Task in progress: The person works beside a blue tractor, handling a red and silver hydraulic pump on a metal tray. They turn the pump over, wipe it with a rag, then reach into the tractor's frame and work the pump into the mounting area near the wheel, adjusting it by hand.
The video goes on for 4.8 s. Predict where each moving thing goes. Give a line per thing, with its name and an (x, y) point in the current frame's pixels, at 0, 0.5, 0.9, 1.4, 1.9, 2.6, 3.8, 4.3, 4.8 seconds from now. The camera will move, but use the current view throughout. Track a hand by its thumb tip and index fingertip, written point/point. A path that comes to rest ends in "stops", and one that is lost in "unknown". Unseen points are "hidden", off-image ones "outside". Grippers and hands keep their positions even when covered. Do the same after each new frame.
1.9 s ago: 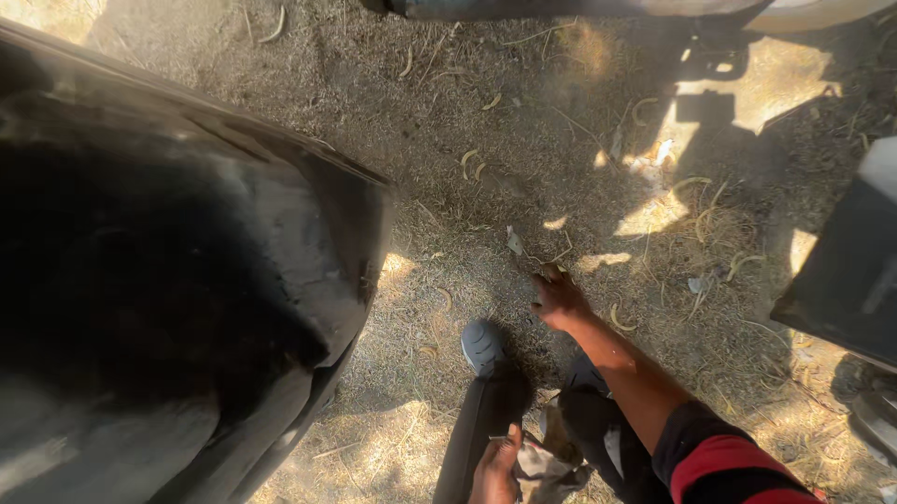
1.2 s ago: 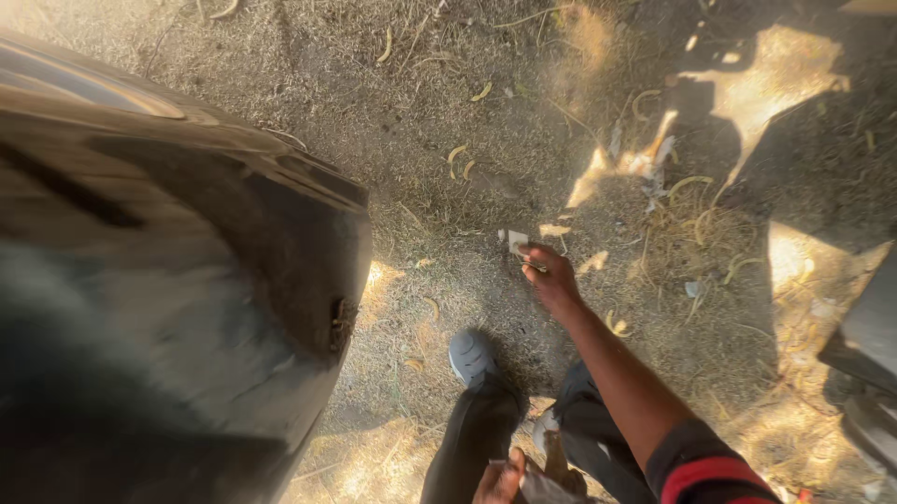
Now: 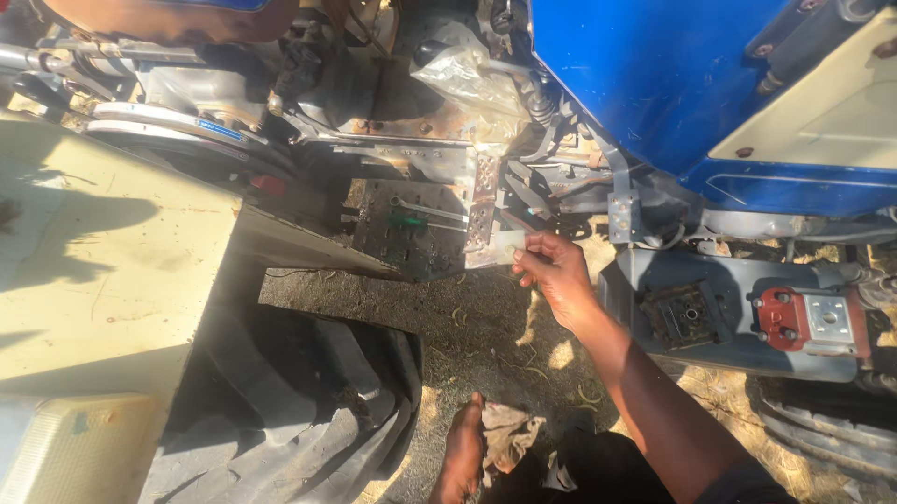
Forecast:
dirty rag: (507, 434) (571, 341) (583, 333) (517, 360) (527, 364) (517, 370) (546, 364) (583, 371) (640, 381)
small white square cover: (507, 248) (577, 354) (592, 340) (619, 370) (690, 321) (679, 316) (678, 314) (683, 313) (686, 318)
left hand: (475, 402)/(485, 401) (560, 330)/(570, 345) (571, 308)/(569, 325) (509, 319)/(496, 327) (525, 325)/(512, 345) (512, 331)/(506, 343) (550, 315)/(536, 338) (580, 317)/(578, 336) (613, 315)/(627, 333)
right hand: (518, 257)/(516, 247) (588, 363)/(586, 360) (610, 342)/(611, 343) (622, 380)/(628, 388) (677, 330)/(701, 329) (671, 330)/(689, 320) (672, 329)/(691, 318) (672, 327)/(705, 305) (662, 378)/(670, 353)

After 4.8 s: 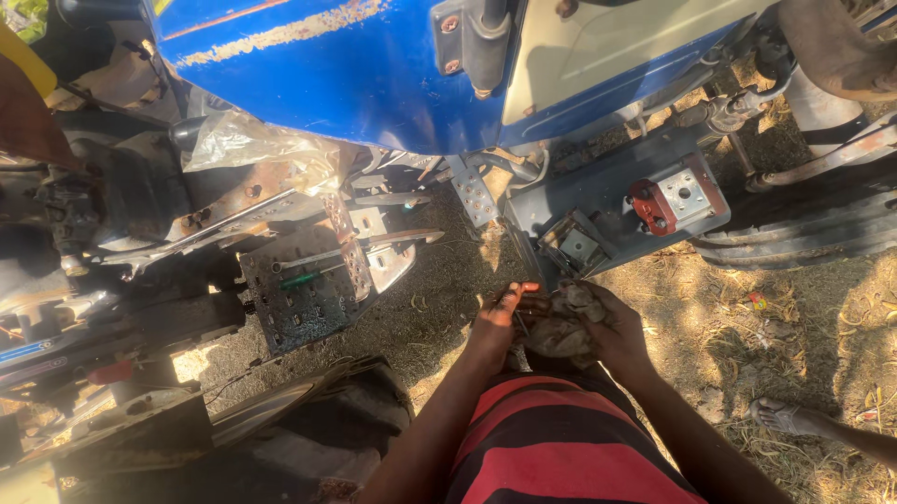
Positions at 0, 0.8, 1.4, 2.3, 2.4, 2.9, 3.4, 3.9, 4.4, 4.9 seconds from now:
dirty rag: (563, 325) (606, 324) (622, 278) (617, 272) (618, 271) (630, 267) (634, 259) (609, 286) (584, 311) (560, 328)
worn grey hydraulic pump: (573, 246) (573, 246) (590, 235) (572, 252) (554, 269) (358, 300) (220, 204) hidden hidden hidden
left hand: (513, 284)/(535, 289) (604, 265)/(611, 266) (610, 265)/(584, 199) (590, 268)/(546, 225) (573, 284)/(534, 245) (357, 300)/(319, 279) (227, 192)/(177, 200) (237, 171)/(192, 171) (320, 261)/(314, 257) (543, 298)/(579, 296)
right hand: (580, 314)/(577, 285) (591, 310)/(581, 299) (611, 262)/(621, 260) (611, 257)/(627, 248) (611, 254)/(629, 245) (618, 255)/(644, 245) (606, 226)/(617, 211) (622, 193)/(624, 195) (593, 276)/(593, 268) (581, 347)/(571, 318)

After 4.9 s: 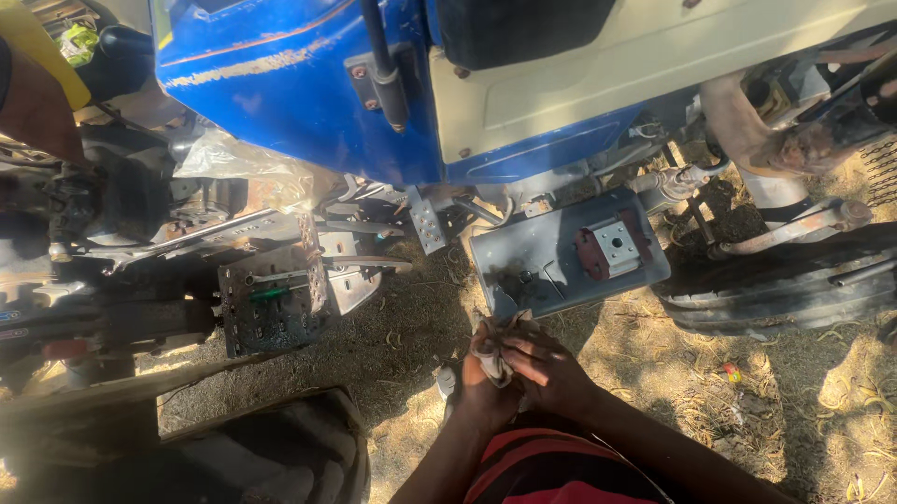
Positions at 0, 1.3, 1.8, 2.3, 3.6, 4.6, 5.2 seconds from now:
dirty rag: (493, 357) (418, 486) (395, 432) (371, 425) (721, 409) (779, 318) (842, 375)
small metal nut: hidden (527, 278) (527, 280) (528, 282) (739, 371) hidden hidden
left hand: (482, 328)/(513, 329) (429, 470)/(421, 463) (402, 421)/(388, 406) (377, 402)/(365, 385) (719, 374)/(720, 368) (736, 248)/(729, 248) (718, 120)/(707, 125)
right hand: (511, 378)/(502, 347) (567, 350)/(566, 341) (522, 288)/(522, 278) (529, 286)/(533, 274) (746, 370)/(743, 364) (789, 318)/(787, 310) (857, 367)/(858, 365)

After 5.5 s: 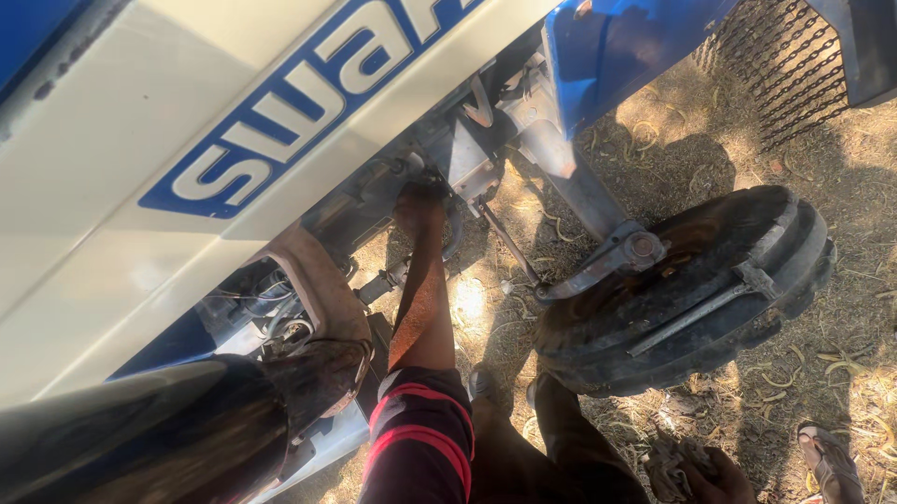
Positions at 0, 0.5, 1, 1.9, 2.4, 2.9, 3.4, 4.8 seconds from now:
dirty rag: (676, 466) (669, 447) (656, 447) (658, 451) (654, 449) (653, 451) (657, 456) (493, 475)
left hand: (439, 173)/(423, 186) (446, 194)/(441, 179) (444, 188)/(414, 187) (445, 177)/(426, 179) (436, 178)/(426, 178) (445, 179)/(439, 175) (441, 173)/(434, 184) (504, 494)/(494, 433)
right hand: (673, 451)/(677, 435) (674, 434)/(675, 429) (661, 434)/(662, 426) (659, 437)/(663, 431) (656, 436)/(658, 432) (656, 437)/(660, 431) (657, 443)/(659, 432) (493, 479)/(506, 464)

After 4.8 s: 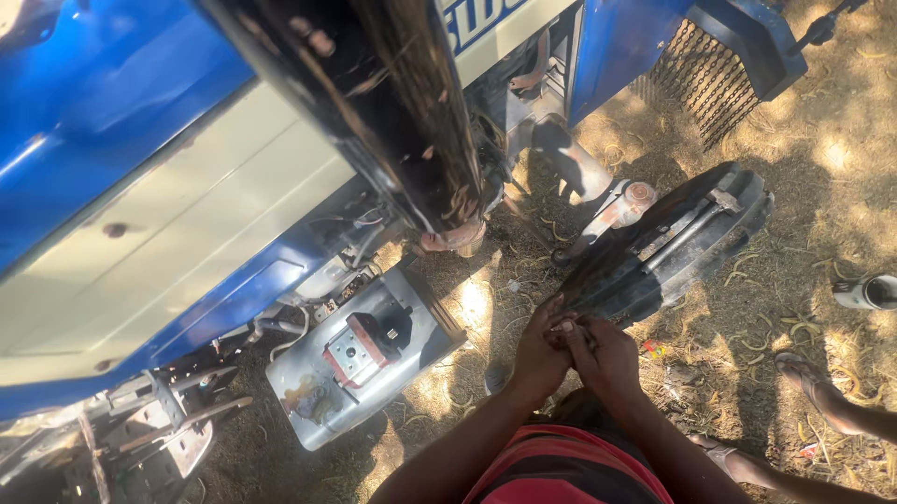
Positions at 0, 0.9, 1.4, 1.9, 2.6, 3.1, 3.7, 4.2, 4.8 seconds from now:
dirty rag: (565, 330) (493, 406) (385, 454) (349, 461) (346, 409) (369, 387) (361, 383) (331, 405) (348, 395)
red and silver hydraulic pump: (356, 351) (356, 351) (356, 355) (352, 338) (354, 329) (354, 329) (353, 331) (361, 337) (377, 344)
left hand: (577, 340)/(560, 302) (465, 417)/(473, 387) (373, 437)/(382, 428) (347, 425)/(350, 410) (347, 382)/(336, 361) (367, 370)/(349, 352) (362, 365)/(343, 347) (336, 360)/(340, 356) (352, 347)/(358, 355)
right hand: (568, 327)/(573, 323) (506, 414)/(495, 401) (391, 385)/(334, 326) (384, 364)/(336, 315) (369, 349)/(334, 309) (363, 341)/(340, 315) (356, 341)/(345, 297) (352, 311)/(377, 315) (357, 306)/(384, 324)

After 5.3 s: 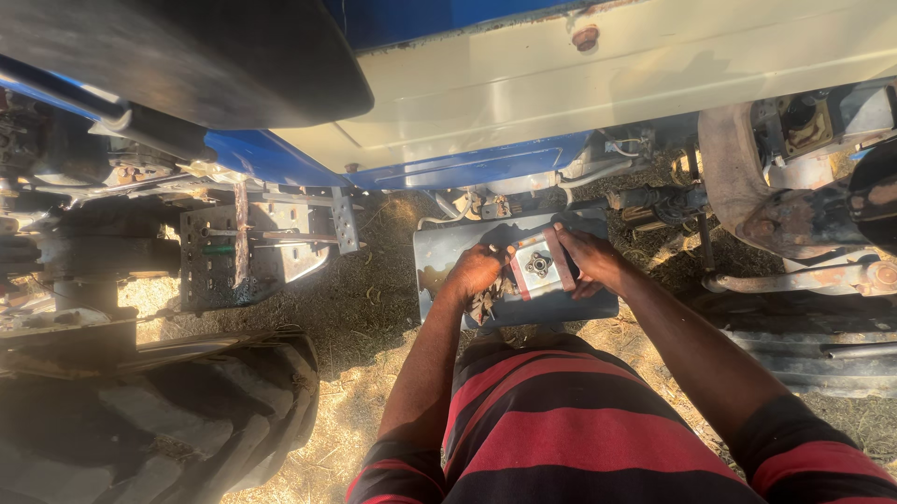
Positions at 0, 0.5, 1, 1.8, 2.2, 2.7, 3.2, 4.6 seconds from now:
dirty rag: (488, 297) (444, 301) (487, 329) (512, 399) (616, 416) outside (668, 495) hidden
left hand: (509, 250)/(498, 258) (430, 252)/(452, 265) (479, 285)/(498, 282) (495, 346)/(511, 344) (552, 356)/(541, 339) (544, 276)/(529, 247) (544, 271)/(537, 247) (498, 263)/(484, 234)
right hand: (561, 229)/(563, 231) (589, 250)/(596, 240) (483, 342)/(455, 294) (530, 421)/(536, 373) (616, 416)/(619, 387) outside/(678, 498) (662, 487)/(668, 472) (528, 292)/(576, 244)

